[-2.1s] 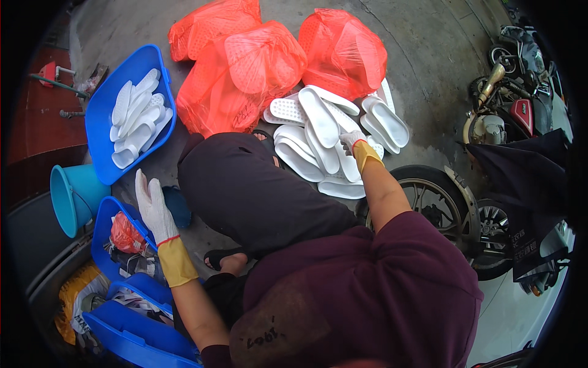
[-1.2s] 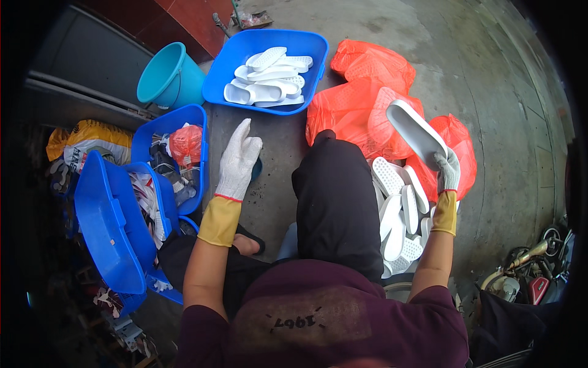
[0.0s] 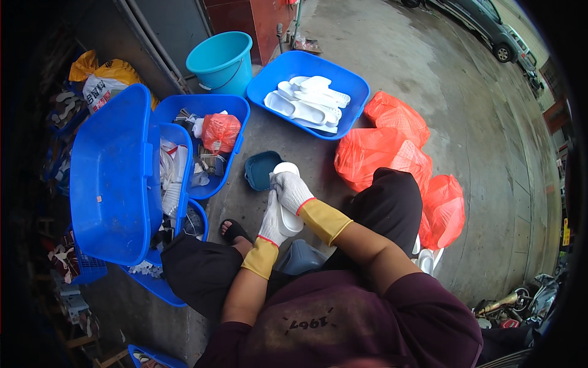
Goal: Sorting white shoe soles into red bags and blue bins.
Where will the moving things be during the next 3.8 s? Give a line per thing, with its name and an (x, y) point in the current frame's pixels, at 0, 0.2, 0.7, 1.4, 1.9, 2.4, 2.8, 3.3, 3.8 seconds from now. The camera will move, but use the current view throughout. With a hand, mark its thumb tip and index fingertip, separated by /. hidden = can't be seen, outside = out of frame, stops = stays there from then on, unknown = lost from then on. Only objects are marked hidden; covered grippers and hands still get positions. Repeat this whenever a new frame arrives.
white shoe sole: (288, 196) (297, 199) (273, 187) (272, 192) (292, 200) (270, 190) (282, 188) (273, 188) (263, 140)
left hand: (276, 194)/(290, 188) (284, 192)/(299, 188) (258, 188)/(279, 183) (267, 190)/(283, 185) (290, 194)/(299, 192) (270, 183)/(282, 179) (269, 184)/(289, 178) (270, 184)/(285, 179) (293, 144)/(302, 139)
right hand: (278, 184)/(274, 184) (286, 167)/(282, 165) (272, 202)/(271, 203) (286, 206)/(285, 209) (292, 164)/(286, 161) (282, 190)/(282, 192) (279, 177)/(275, 174) (293, 205)/(289, 203) (291, 118)/(289, 116)

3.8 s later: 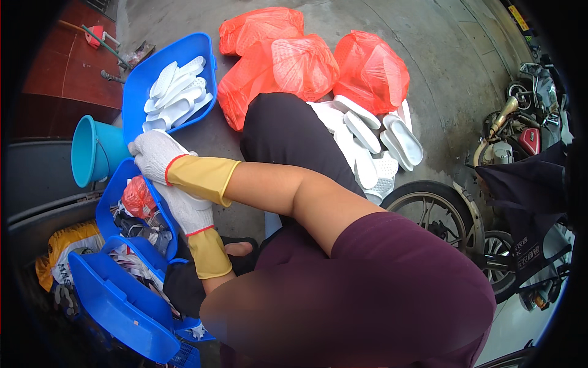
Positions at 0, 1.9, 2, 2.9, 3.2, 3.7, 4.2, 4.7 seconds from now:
white shoe sole: (175, 161) (148, 90) stops
white shoe sole: hidden (202, 137) (199, 159) (224, 214) (234, 216) (222, 200) (213, 191) (249, 175)
left hand: (161, 179)/(169, 160) (171, 176)/(180, 149) (162, 198)/(166, 177) (187, 237)/(196, 219) (193, 231)/(205, 214) (183, 225)/(189, 206) (184, 225)/(189, 202) (206, 210)/(214, 193)
right hand: (139, 166)/(140, 162) (168, 199)/(136, 147) (185, 222)/(155, 179) (205, 190)/(198, 190) (212, 185)/(206, 186) (187, 211)/(185, 213) (196, 223)/(195, 223) (195, 193)/(199, 191)

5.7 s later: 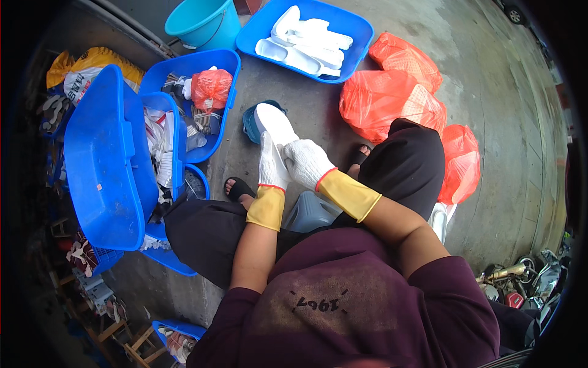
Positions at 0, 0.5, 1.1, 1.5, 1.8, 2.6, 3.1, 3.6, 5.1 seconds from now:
white shoe sole: (277, 134) (266, 114) (249, 11) (282, 30) stops
white shoe sole: hidden (429, 182) (429, 182) (425, 194) (434, 178) (258, 134) (265, 150) (275, 148) (285, 155)
left hand: (264, 135)/(288, 128) (275, 95)/(295, 91) outside/(282, 8) (320, 61)/(311, 68) (311, 69)/(308, 69) (232, 140)/(268, 125) (241, 146)/(263, 134) (263, 144)/(276, 138) (263, 142)/(282, 131)
right hand: (289, 156)/(289, 157) (285, 59)/(279, 53) (420, 122)/(419, 116) (417, 172)/(418, 174) (438, 178)/(440, 171) (265, 168)/(262, 164) (263, 154)/(263, 156) (270, 119)/(269, 120) (267, 119)/(268, 119)

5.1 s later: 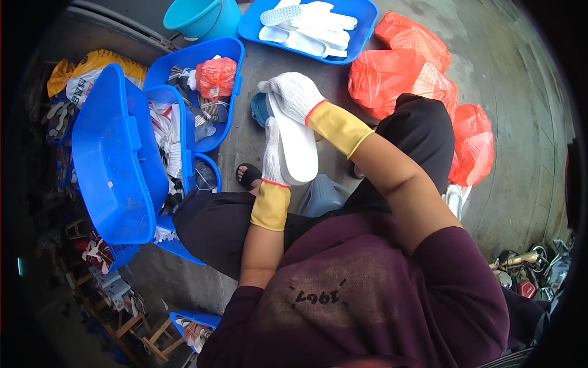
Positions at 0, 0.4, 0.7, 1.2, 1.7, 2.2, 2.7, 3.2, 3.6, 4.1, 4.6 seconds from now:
white shoe sole: (294, 136) (267, 108) (262, 27) outside outside stops
white shoe sole: (437, 177) (437, 177) (437, 177) (437, 177) (430, 178) (465, 92) (267, 130) (259, 147) (261, 138) (291, 125) (275, 116)
left hand: (269, 124)/(287, 112) (266, 103)/(278, 102) (308, 17)/(307, 15) outside (322, 80)/(312, 74) (360, 37)/(352, 26) (245, 124)/(271, 110) (247, 144)/(259, 142) (248, 136)/(261, 131) (270, 114)/(283, 105) (262, 120)/(276, 107)
right hand: (271, 100)/(272, 101) (294, 142)/(293, 143) (307, 20)/(301, 19) (431, 121)/(432, 116) (425, 186)/(431, 182) (475, 99)/(467, 81) (262, 131)/(255, 122) (282, 119)/(275, 116) (277, 109)/(270, 110) (266, 97)/(263, 97) (291, 134)/(288, 136)

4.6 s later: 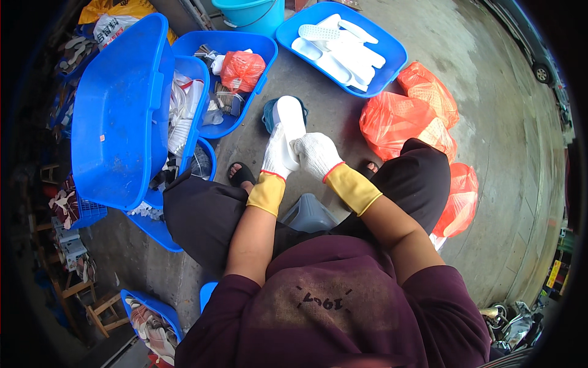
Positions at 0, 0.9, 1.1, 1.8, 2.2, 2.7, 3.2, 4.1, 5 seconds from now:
white shoe sole: (290, 127) (298, 123) (306, 138) (306, 89) (314, 15) (328, 41) stops
white shoe sole: hidden hidden hidden hidden hidden (396, 216) (425, 219) (284, 123) (312, 139)
left hand: (281, 126)/(297, 119) (282, 118)/(305, 111) (306, 121)/(325, 115) (320, 87)/(314, 80) (335, 4)/(323, 12) (312, 103)/(303, 111) (348, 97)/(336, 88) (261, 128)/(300, 116) (290, 124)/(310, 115)
right hand: (303, 149)/(299, 150) (304, 144)/(299, 145) (316, 102)/(310, 105) (337, 109)/(330, 115) (457, 156)/(448, 156) (384, 212)/(397, 215) (427, 210)/(429, 209) (271, 137)/(263, 129) (315, 110)/(312, 109)

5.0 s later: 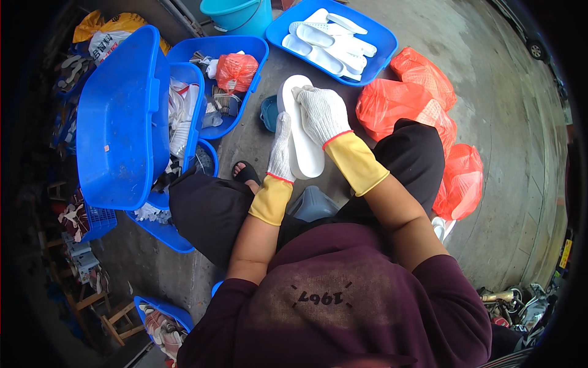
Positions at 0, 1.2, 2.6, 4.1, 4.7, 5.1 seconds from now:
white shoe sole: (301, 127) (286, 116) (294, 120) (297, 48) stops
white shoe sole: hidden hidden hidden (405, 189) (450, 91) (267, 128)
left hand: (281, 116)/(301, 107) (261, 116)/(294, 110) (282, 109)/(306, 103) (325, 93)/(315, 99) (336, 55)/(346, 60) (226, 121)/(280, 118)
right hand: (303, 100)/(301, 100) (301, 168)/(295, 164) (308, 151)/(310, 149) (402, 192)/(413, 194) (455, 106)/(462, 94) (288, 136)/(277, 128)

